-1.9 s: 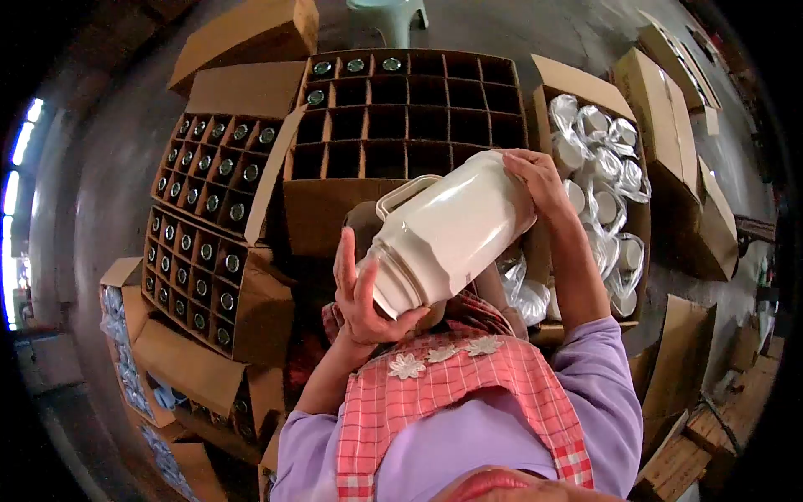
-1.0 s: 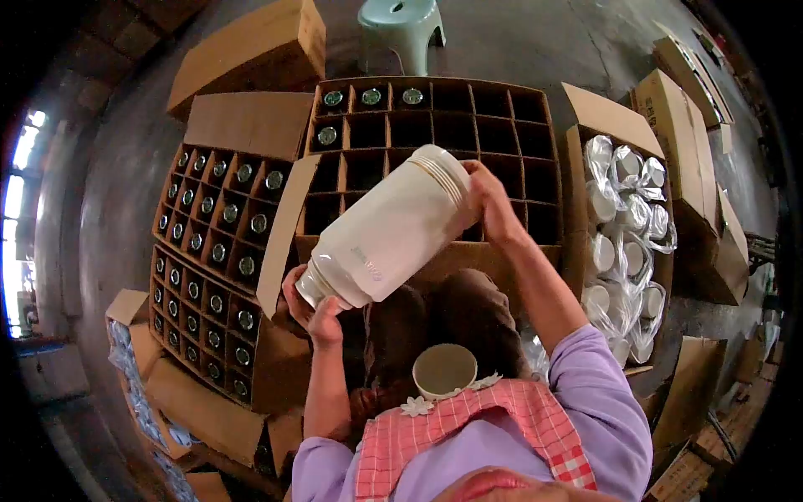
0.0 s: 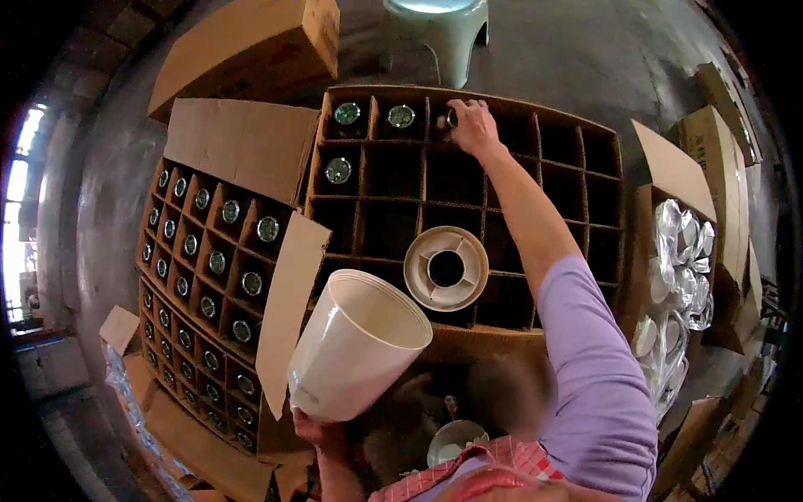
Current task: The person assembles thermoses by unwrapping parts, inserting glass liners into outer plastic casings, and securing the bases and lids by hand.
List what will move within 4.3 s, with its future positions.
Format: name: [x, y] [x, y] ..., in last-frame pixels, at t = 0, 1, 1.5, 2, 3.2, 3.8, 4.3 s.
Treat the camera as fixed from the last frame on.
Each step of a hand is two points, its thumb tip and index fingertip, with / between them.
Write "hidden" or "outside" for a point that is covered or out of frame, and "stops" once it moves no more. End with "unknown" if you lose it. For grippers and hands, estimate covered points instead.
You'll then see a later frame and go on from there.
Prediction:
white plastic thermos casing: [355, 348] outside outside outside outside [355, 419] [351, 423]
round cream thermos base: [445, 269] [445, 269] [445, 269] [445, 269] [445, 269] [443, 271] outside
silver glass liner: [452, 119] outside outside hidden hidden [375, 385] [371, 394]
left hand: [298, 403]/[303, 380] outside/[330, 466] [306, 479]/[328, 459] outside outside [311, 457]/[314, 428] [301, 459]/[303, 430]
right hand: [461, 126]/[454, 98] outside outside [553, 480]/[548, 445] [564, 476]/[534, 449] [463, 280]/[454, 262] outside/[510, 461]

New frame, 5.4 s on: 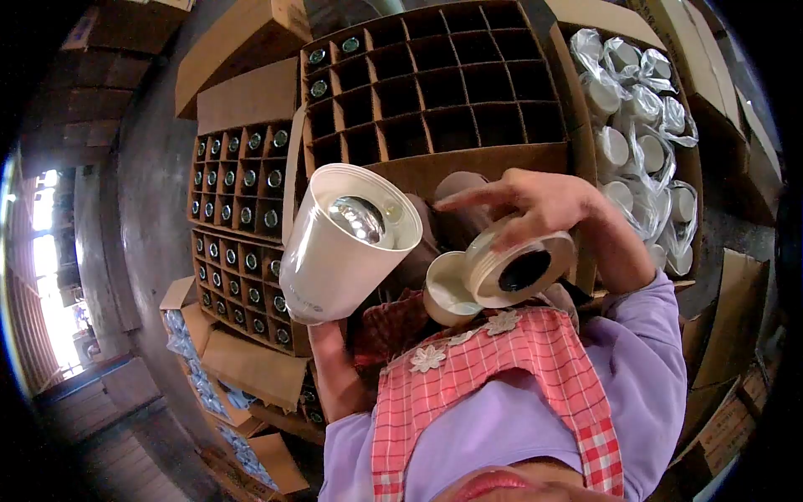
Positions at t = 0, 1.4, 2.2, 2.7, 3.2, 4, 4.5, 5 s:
white plastic thermos casing: [344, 246] hidden [397, 229] [410, 197] [441, 203] [436, 198] [476, 240] [494, 222]
round cream thermos base: [519, 264] [435, 171] [473, 154] [482, 115] [500, 121] [543, 163] [593, 195] [595, 165]
right hand: [497, 249]/[454, 207] [473, 238]/[437, 165] [488, 199]/[463, 136] [528, 154]/[496, 124] [513, 128]/[498, 126] [551, 180]/[539, 157] [569, 179]/[568, 165] [572, 165]/[564, 155]

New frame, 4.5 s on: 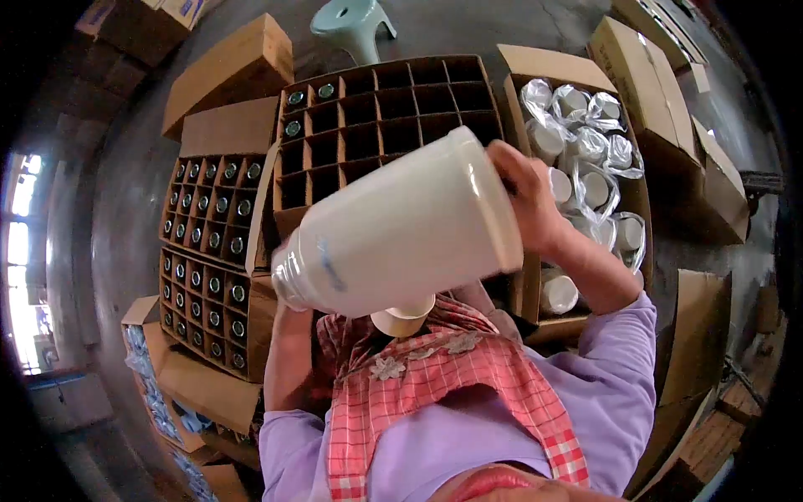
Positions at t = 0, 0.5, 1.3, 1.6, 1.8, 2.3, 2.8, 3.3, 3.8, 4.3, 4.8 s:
white plastic thermos casing: [389, 232] [404, 222] [455, 248] [474, 230] [449, 251] [346, 253] [320, 234] [368, 255] [353, 255] [374, 247] [374, 247]
round cream thermos base: [489, 198] [500, 180] [557, 186] [547, 180] [490, 204] [306, 212] [273, 150] [347, 192] [328, 199] [362, 186] [362, 186]
cream thermos cup lid: [403, 316] [403, 316] [403, 316] [403, 316] [403, 316] [406, 316] [383, 331] [386, 337] [388, 343] hidden hidden
clear plastic bag: hidden hidden hidden hidden hidden hidden hidden hidden [473, 297] [464, 160] [406, 167]
left hand: [321, 245]/[328, 227] [320, 237]/[313, 215] [382, 263]/[386, 233] [398, 265]/[415, 241] [355, 278]/[359, 218] [301, 265]/[304, 254] [315, 278]/[318, 271] [326, 254]/[318, 244] [314, 234]/[309, 229] [412, 157]/[424, 147] [356, 153]/[352, 154]
right hand: [476, 193]/[476, 182] [485, 186]/[479, 178] [532, 182]/[523, 172] [541, 171]/[534, 165] [491, 193]/[488, 185] [449, 295]/[448, 269] [432, 294]/[404, 312] [495, 304]/[488, 290] [476, 285]/[474, 286] [456, 122]/[454, 122] [451, 155]/[443, 152]

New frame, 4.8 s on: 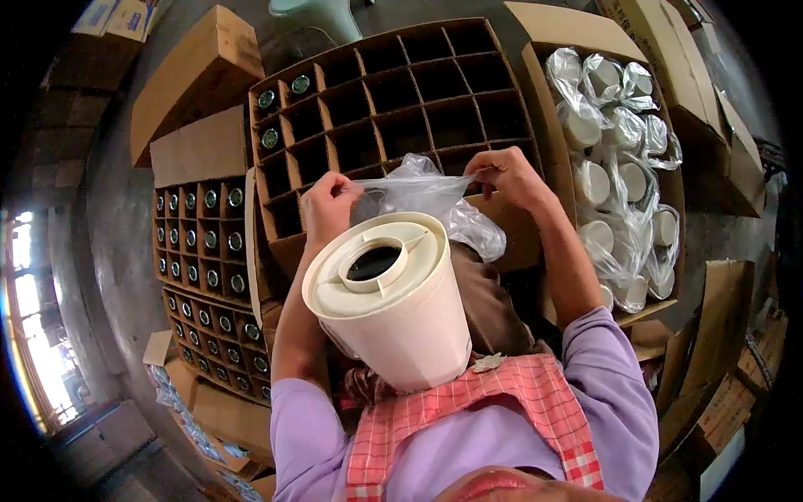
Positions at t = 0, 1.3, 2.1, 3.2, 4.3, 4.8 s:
white plastic thermos casing: [399, 320] [519, 292] [665, 169] hidden hidden hidden
round cream thermos base: [375, 264] [569, 216] hidden hidden hidden hidden
clear plastic bag: [424, 201] [543, 291] [672, 165] hidden hidden hidden
white plastic thermos casing: hidden hidden hidden hidden [396, 379] [423, 308]
round cream thermos base: hidden hidden hidden hidden [393, 252] [435, 185]
cream thermos cup lid: hidden hidden hidden hidden [407, 419] [421, 371]
clear plastic bag: hidden hidden hidden [681, 136] [393, 339] [512, 162]
left hand: [354, 188]/[349, 190] [435, 434]/[440, 421] [468, 312]/[470, 284] [431, 234]/[430, 222] [324, 337]/[322, 300] [360, 311]/[352, 301]
right hand: [480, 177]/[470, 175] [502, 300]/[495, 301] [661, 204]/[669, 200] [667, 114]/[667, 111] [429, 298]/[428, 289] [573, 197]/[573, 188]

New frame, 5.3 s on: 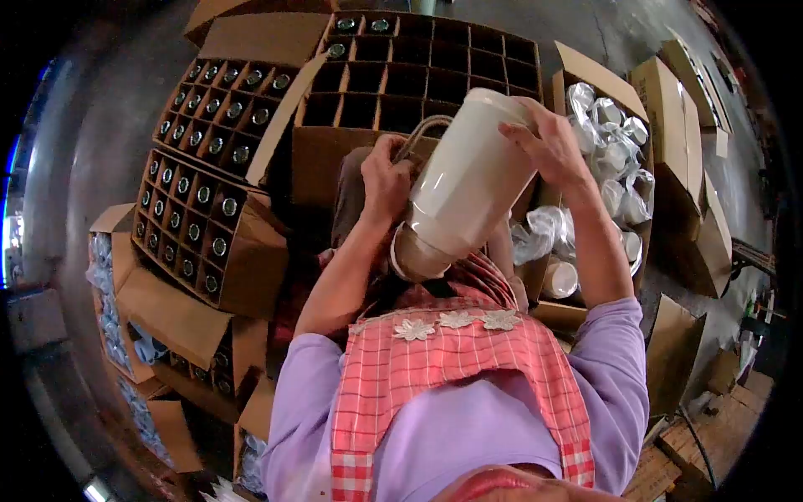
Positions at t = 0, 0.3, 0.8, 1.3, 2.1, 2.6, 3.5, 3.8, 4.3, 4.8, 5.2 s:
white plastic thermos casing: [464, 186] [477, 179] [430, 133] [347, 93] [269, 138] [276, 156] [290, 187] [301, 229] [312, 221] [360, 169] [395, 161]
round cream thermos base: [504, 107] [541, 142] [522, 113] [424, 73] [405, 77] [411, 89] stops
silver glass liner: [336, 50] [336, 50] [336, 50] [336, 50] [336, 50] [334, 48] [370, 217] [383, 249] [361, 208] [352, 199] [341, 187]
left hand: [409, 160]/[402, 141] [444, 277]/[402, 189] [328, 169]/[308, 134] [278, 127]/[272, 114] [201, 175]/[212, 158] [197, 191]/[208, 175] [213, 172]/[239, 149] [226, 212]/[252, 187] [242, 231]/[259, 216] [274, 201]/[240, 146] [334, 192]/[265, 120]
right hand: [518, 121]/[516, 111] [550, 121]/[540, 124] [561, 85]/[518, 78] [417, 56]/[415, 52] [394, 85]/[390, 80] [338, 52]/[333, 42] [336, 133]/[343, 123] [362, 163]/[368, 158] [399, 225]/[388, 175] [453, 169]/[439, 157] [483, 161]/[456, 147]

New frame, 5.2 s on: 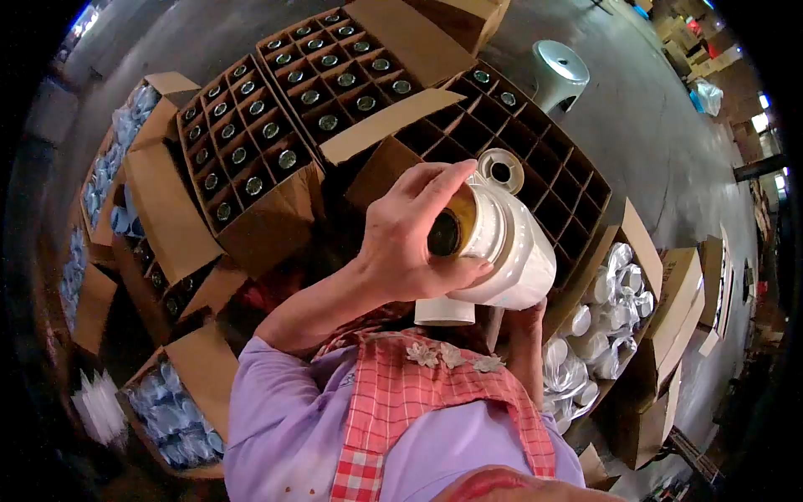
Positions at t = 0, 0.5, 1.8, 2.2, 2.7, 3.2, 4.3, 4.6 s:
white plastic thermos casing: [496, 245] [507, 243] [481, 215] [446, 195] [409, 201] [424, 206] [492, 206] [492, 210]
round cream thermos base: [499, 172] [499, 172] [499, 172] [499, 172] [502, 175] [540, 190] [558, 195] [557, 208]
silver glass liner: [443, 235] [473, 238] hidden hidden [428, 201] [465, 202] hidden hidden
left hand: [478, 256]/[473, 163] [491, 253]/[490, 161] [378, 185]/[404, 180] [378, 185]/[383, 179] [373, 190]/[378, 186] [382, 195]/[393, 188] [400, 173]/[415, 168] [404, 181]/[415, 174]
right hand: [540, 277]/[524, 251] [541, 266]/[519, 237] [515, 242]/[521, 214] [515, 209]/[519, 178] [502, 190]/[502, 178] [553, 239]/[555, 207] [562, 235]/[559, 216] [572, 242]/[567, 223]

